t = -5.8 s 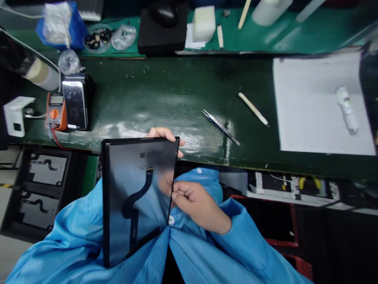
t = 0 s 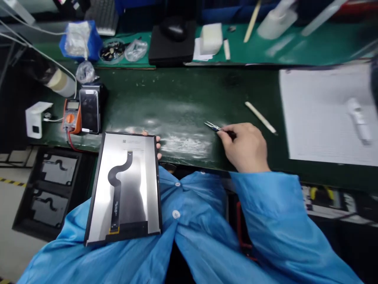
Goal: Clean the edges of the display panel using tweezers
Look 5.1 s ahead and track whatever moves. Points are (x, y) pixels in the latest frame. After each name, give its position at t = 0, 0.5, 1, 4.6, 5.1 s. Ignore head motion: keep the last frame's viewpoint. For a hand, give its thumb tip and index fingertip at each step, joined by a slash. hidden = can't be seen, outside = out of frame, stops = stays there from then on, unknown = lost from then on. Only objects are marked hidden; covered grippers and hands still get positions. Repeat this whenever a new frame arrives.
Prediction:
metal tweezers: (221, 130) (176, 189) (173, 190) (182, 188) (182, 188)
right hand: (219, 133)/(218, 132) (181, 188)/(172, 183) (177, 185)/(171, 186) (179, 189)/(174, 185) (179, 188)/(175, 186)

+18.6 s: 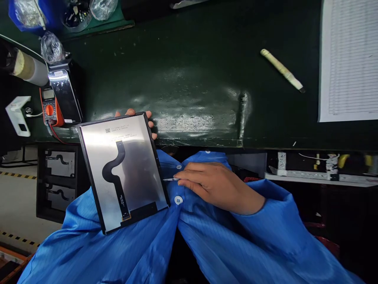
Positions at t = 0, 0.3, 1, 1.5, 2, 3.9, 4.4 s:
silver display panel with black ribbon cable: (123, 170) (123, 170) (123, 170) (124, 170) (124, 170) hidden (133, 170)
metal tweezers: (178, 180) (181, 179) (183, 180) (178, 180) (179, 180) (178, 182) (178, 169)
right hand: (179, 180)/(173, 180) (180, 180)/(174, 180) (179, 181)/(174, 180) (180, 180)/(173, 180) (180, 182)/(173, 179) (180, 182)/(175, 183) (163, 181)/(163, 174)

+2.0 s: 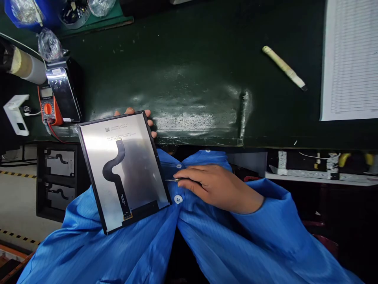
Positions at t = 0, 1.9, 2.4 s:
silver display panel with black ribbon cable: (123, 170) hidden (132, 170)
metal tweezers: (178, 180) (178, 182) (178, 168)
right hand: (179, 181)/(173, 178) (180, 182)/(174, 182) (162, 180)/(162, 173)

